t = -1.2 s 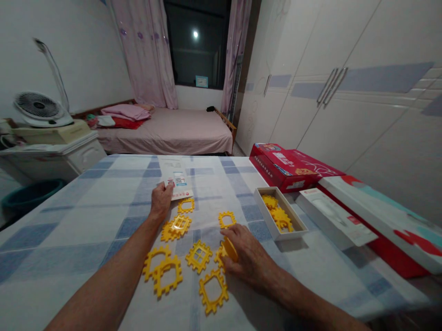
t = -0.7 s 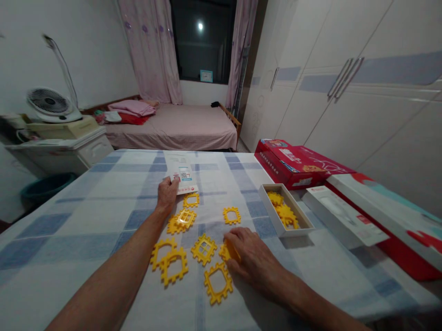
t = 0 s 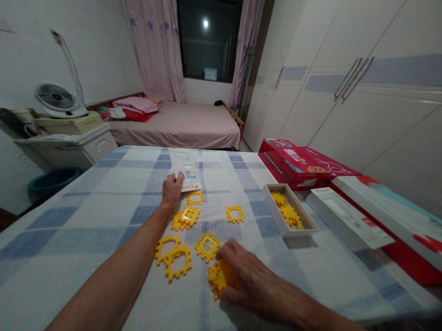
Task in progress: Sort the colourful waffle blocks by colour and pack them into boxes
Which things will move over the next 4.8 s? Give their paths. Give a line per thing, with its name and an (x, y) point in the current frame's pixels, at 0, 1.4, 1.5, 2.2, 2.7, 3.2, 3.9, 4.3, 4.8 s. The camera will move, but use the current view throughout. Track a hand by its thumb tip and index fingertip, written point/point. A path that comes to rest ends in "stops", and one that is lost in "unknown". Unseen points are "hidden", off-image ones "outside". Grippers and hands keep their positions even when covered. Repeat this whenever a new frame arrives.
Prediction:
white printed card with QR code: (186, 170) (184, 169) (184, 169) (175, 167) (175, 167) (179, 168) stops
yellow window waffle block: (208, 246) (208, 246) (208, 246) (197, 248) (184, 266) hidden hidden hidden hidden
yellow arch waffle block: (168, 249) (168, 249) (168, 249) (168, 249) (168, 249) (168, 249) (179, 246) hidden hidden
left hand: (184, 176)/(186, 178) (183, 175)/(185, 178) (182, 174)/(183, 178) (174, 172)/(178, 173) (174, 172)/(179, 174) (175, 173)/(180, 174) (176, 174)/(179, 176) stops
right hand: (227, 295)/(216, 268) (234, 218)/(231, 208) (234, 215)/(233, 209) (207, 252)/(204, 242) (186, 270)/(177, 264) (187, 268)/(183, 262) (184, 258)/(177, 222) (288, 191)/(288, 181) (281, 202)/(275, 193)

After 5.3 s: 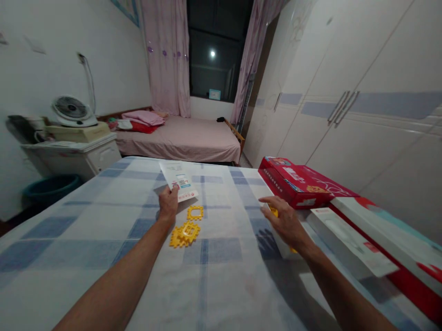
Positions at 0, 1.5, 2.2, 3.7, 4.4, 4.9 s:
white printed card with QR code: (179, 181) (176, 181) (178, 182) (296, 227) (298, 227) (293, 227)
small stack of yellow waffle blocks: (185, 234) (178, 247) hidden hidden hidden hidden
left hand: (178, 187)/(179, 190) (175, 185)/(178, 187) (177, 188)/(178, 189) (293, 221)/(294, 231) (278, 218)/(282, 228) (287, 231)/(280, 225)
right hand: (262, 208)/(258, 203) (176, 252)/(174, 234) (297, 222)/(291, 209) (300, 242)/(304, 224) (308, 255)/(299, 235) (306, 251)/(300, 233)

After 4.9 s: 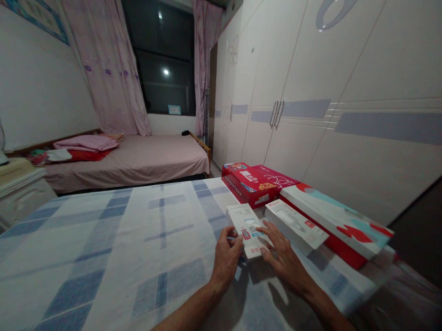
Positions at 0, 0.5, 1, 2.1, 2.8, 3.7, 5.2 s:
white printed card with QR code: (247, 228) (240, 221) (255, 223) (280, 234) (280, 234) (278, 234) (199, 213)
small white box with grey interior: (247, 241) (241, 235) (256, 238) (275, 244) (275, 244) (273, 245) (201, 245)
left hand: (242, 234)/(239, 229) (218, 240)/(218, 230) (201, 242)/(204, 234) (201, 239)/(200, 232) (200, 239)/(202, 232) (200, 234)/(203, 232) (189, 241)/(195, 239)
right hand: (262, 247)/(257, 231) (237, 239)/(250, 210) (263, 242)/(262, 218) (212, 235)/(208, 233) (209, 237)/(204, 241) (297, 245)/(301, 235) (208, 230)/(203, 233)

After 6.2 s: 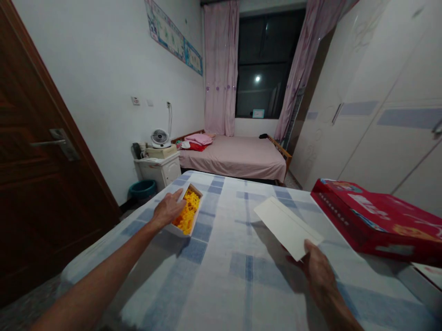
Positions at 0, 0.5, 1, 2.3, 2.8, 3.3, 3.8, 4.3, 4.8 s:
white printed card with QR code: (287, 227) (284, 229) (282, 231) (256, 195) (252, 194) (248, 192) (244, 192) stops
small white box with grey interior: (185, 211) (186, 196) (178, 196) (228, 188) stops
white light bulb package card: (430, 274) (430, 274) (430, 274) (430, 274) (430, 274) (430, 274) (430, 274) outside outside
white box with white interior: (420, 288) (420, 288) (420, 288) (420, 288) (420, 288) (420, 288) (420, 288) outside outside
pile of yellow waffle blocks: (187, 211) (189, 220) stops
left hand: (185, 200)/(184, 190) (185, 198)/(192, 188) (181, 195)/(182, 179) (234, 216)/(235, 214) (239, 221)/(238, 214) (240, 221)/(239, 215) (243, 222)/(238, 215) (246, 224)/(240, 217) (246, 226)/(243, 219)

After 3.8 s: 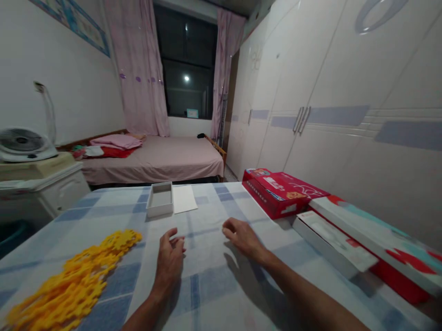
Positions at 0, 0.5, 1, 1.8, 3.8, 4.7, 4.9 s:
white light bulb package card: (336, 239) (336, 237) (330, 235) (253, 241) (174, 250) (181, 245) (198, 218)
white box with white interior: (326, 249) (327, 247) (324, 244) (246, 262) (45, 271) (49, 230) (124, 235)
left hand: (183, 237)/(177, 230) (186, 239)/(180, 230) (186, 240)/(183, 233) (214, 251)/(218, 252) (63, 237)/(68, 244) outside/(37, 209) (99, 229)/(130, 219)
right hand: (225, 229)/(225, 230) (342, 252)/(360, 245) (336, 250)/(357, 244) (263, 263)/(267, 242) (190, 244)/(195, 237) (194, 242)/(193, 235) (213, 213)/(212, 206)

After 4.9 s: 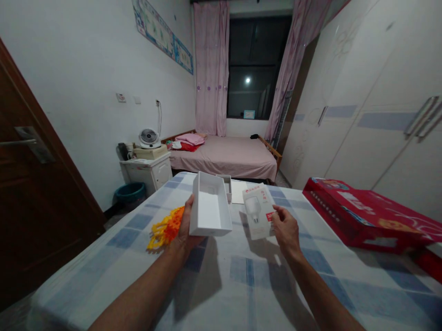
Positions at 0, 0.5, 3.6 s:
white box with white interior: (210, 205) (222, 222) (245, 190)
left hand: (196, 197)/(210, 196) (214, 211)/(228, 211) (256, 236)/(252, 236)
right hand: (272, 212)/(271, 205) (239, 212)/(236, 215) unknown

